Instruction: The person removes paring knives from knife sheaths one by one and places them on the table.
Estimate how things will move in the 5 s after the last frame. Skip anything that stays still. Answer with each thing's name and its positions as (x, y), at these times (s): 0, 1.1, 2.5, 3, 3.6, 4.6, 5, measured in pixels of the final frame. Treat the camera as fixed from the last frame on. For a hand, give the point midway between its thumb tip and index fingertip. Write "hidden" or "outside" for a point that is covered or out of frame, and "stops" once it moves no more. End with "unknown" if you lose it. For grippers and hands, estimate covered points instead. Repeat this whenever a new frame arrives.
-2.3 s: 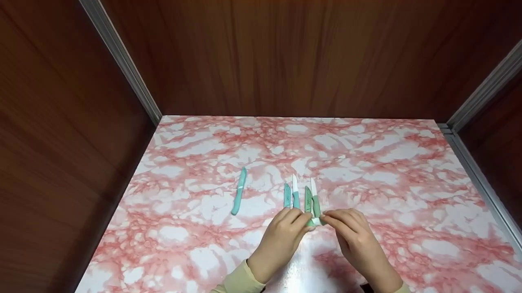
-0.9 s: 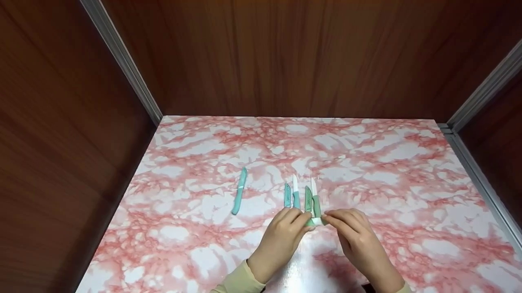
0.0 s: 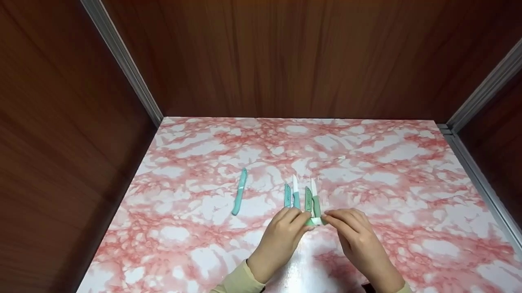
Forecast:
green paring knife: (323, 221) (324, 220) (329, 220) (333, 219) (340, 218) stops
green knife sheath: (307, 222) (306, 222) (303, 222) (302, 221) (295, 220) stops
left hand: (317, 219) (316, 219) (313, 218) (312, 217) (304, 217) (305, 217) (305, 222)
right hand: (332, 218) (334, 217) (339, 216) (342, 215) (349, 216) stops

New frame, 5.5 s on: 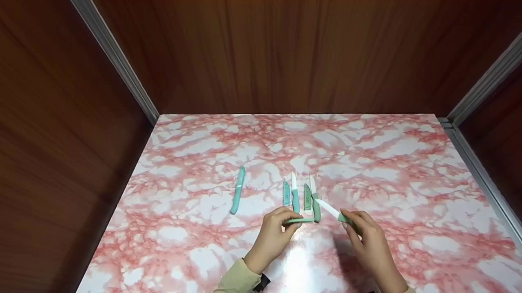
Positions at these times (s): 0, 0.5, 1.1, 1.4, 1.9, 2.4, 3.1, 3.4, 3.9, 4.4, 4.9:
green paring knife: (341, 216) (345, 218) (346, 217) (344, 215) (343, 211) (340, 201) stops
green knife sheath: (299, 221) (302, 221) (307, 216) (310, 212) (319, 205) (322, 198) (328, 195) stops
left hand: (307, 219) (310, 220) (313, 212) (314, 206) (322, 196) (325, 190) (331, 189) (330, 191) stops
right hand: (345, 214) (344, 216) (346, 216) (348, 216) (349, 209) (346, 198) (342, 192) stops

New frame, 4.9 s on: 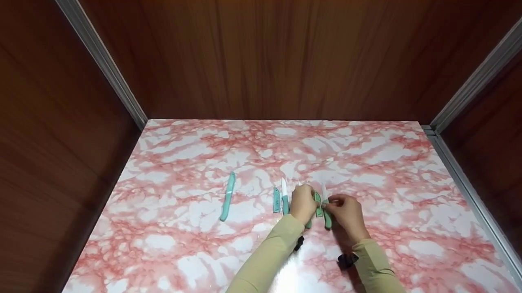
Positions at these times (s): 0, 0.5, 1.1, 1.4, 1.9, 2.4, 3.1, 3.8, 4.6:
left hand: (317, 199) (316, 193) (300, 190) (296, 189) (291, 187) (285, 187) (271, 185) (244, 188) (234, 178)
right hand: (329, 199) (330, 200) (331, 199) (334, 197) (326, 196) (305, 196) (285, 198) (265, 205) (239, 215)

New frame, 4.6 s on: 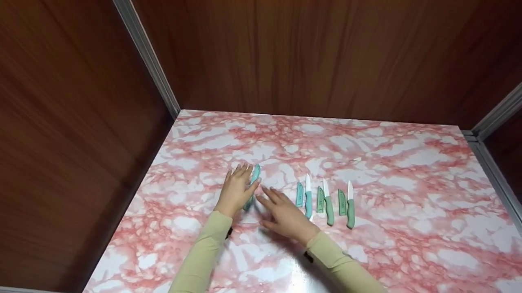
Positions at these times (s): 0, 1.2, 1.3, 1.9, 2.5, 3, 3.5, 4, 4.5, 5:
right hand: (263, 206) (247, 207) (248, 207) (253, 208) (255, 206) (254, 204) (257, 205) (257, 204) stops

